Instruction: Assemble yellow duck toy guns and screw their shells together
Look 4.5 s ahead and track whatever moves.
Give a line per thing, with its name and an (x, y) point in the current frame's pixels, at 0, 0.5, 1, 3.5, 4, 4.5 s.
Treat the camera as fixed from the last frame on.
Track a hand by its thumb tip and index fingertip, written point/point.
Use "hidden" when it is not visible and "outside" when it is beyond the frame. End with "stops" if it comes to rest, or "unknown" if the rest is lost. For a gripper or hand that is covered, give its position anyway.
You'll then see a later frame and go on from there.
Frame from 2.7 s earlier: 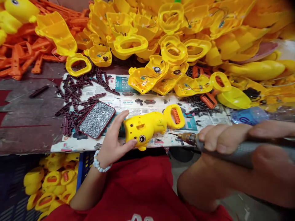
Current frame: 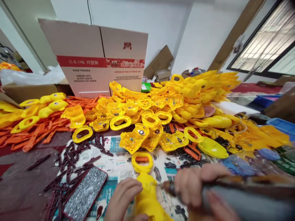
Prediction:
assembled yellow duck toy gun: hidden (151, 206) (146, 204) (136, 190) (136, 190) (135, 202)
gray electric screwdriver: hidden (166, 125) (167, 125) (207, 173) hidden hidden

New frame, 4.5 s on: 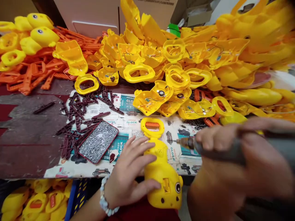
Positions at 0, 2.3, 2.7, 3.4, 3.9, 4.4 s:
assembled yellow duck toy gun: (160, 169) (153, 171) (153, 171) (153, 171) (157, 156) (158, 155)
gray electric screwdriver: hidden hidden hidden hidden (163, 106) (160, 99)
left hand: (165, 191)/(159, 164) (107, 141)/(108, 144) (107, 143)/(107, 147) (137, 157)/(128, 166) (183, 212)/(183, 189) (181, 206)/(175, 190)

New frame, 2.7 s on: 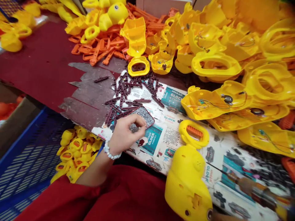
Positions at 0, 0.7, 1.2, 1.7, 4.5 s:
assembled yellow duck toy gun: (189, 177) (189, 177) (190, 164) (189, 162) hidden
gray electric screwdriver: hidden hidden (284, 123) (272, 116) hidden
empty yellow duck shell half: (136, 42) (136, 42) (136, 42) (136, 42) (129, 43)
left hand: (145, 127)/(145, 130) (175, 155)/(166, 159) outside/(222, 217) outside/(207, 211) (119, 71)/(125, 72)

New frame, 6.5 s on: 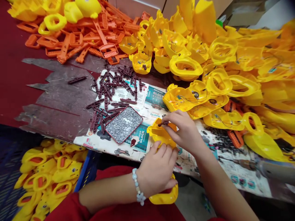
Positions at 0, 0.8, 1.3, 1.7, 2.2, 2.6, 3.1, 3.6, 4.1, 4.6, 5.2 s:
empty yellow duck shell half: (163, 153) (163, 152) (163, 149) (162, 149) (163, 150) (166, 143) (163, 150) (163, 150) (163, 150) (163, 153) (165, 158)
orange trigger lever: hidden hidden hidden hidden hidden hidden hidden hidden (180, 177) (180, 163) (179, 159)
maroon plastic rod: (140, 85) (140, 85) (146, 92) (186, 125) (171, 126) (171, 127) (173, 126) stops
left hand: (179, 181)/(176, 149) (179, 182)/(177, 149) (178, 182)/(177, 148) (178, 180)/(177, 148) (180, 181)/(177, 150) (177, 174)/(176, 151) (134, 127)/(136, 121) (13, 13)/(12, 14) (134, 130)/(140, 130) (163, 133)/(173, 117) (160, 135)/(172, 119)
right hand: (165, 123)/(163, 125) (151, 111)/(152, 111) (151, 103)/(151, 103) (192, 127)/(190, 123) (180, 129)/(172, 131) (180, 133)/(170, 131) (186, 140)/(177, 135) (191, 142)/(183, 137) (209, 182)/(194, 159) (182, 168)/(176, 149) (182, 173)/(180, 151)

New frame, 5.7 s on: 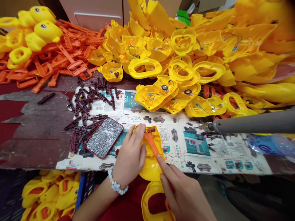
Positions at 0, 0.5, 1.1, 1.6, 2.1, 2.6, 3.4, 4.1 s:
empty yellow duck shell half: (151, 163) (151, 164) (154, 164) (157, 164) (160, 168) (159, 169) (158, 169) (147, 178)
orange trigger lever: (160, 163) (154, 175) (164, 174) (165, 176) (166, 179) (169, 188) (165, 185) (154, 193)
maroon plastic rod: (151, 130) (153, 134) (148, 132) (148, 131) (149, 133) (149, 138) (148, 141) (143, 171)
left hand: (141, 144)/(146, 124) (151, 140)/(151, 128) (151, 133)/(151, 128) (148, 134)/(148, 130) (147, 136)/(148, 132) (143, 148)/(145, 139) (141, 151)/(144, 139) (134, 166)/(148, 151)
right hand: (167, 174)/(156, 155) (157, 179)/(152, 159) (203, 138)/(197, 137) (180, 135)/(180, 136) (158, 150)/(155, 154) (153, 150)/(149, 150) (154, 149)/(154, 143) (153, 167)/(144, 155)

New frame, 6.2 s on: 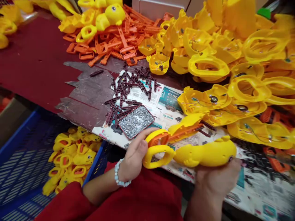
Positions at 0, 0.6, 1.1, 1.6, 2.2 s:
empty yellow duck shell half: (180, 128) (189, 126) (185, 126) (184, 126) (190, 132)
wired yellow duck shell half: (196, 155) (203, 153) (201, 152) (198, 149) (195, 146)
orange trigger lever: (175, 135) (180, 138) (174, 143) (173, 146) (184, 143)
left hand: (145, 139)/(157, 130) (157, 151)/(168, 142) (158, 155)/(169, 145) (160, 159)/(169, 149) (164, 161)/(165, 155)
right hand: (235, 155)/(228, 139) (219, 149)/(245, 141) (216, 147)/(239, 138) unknown

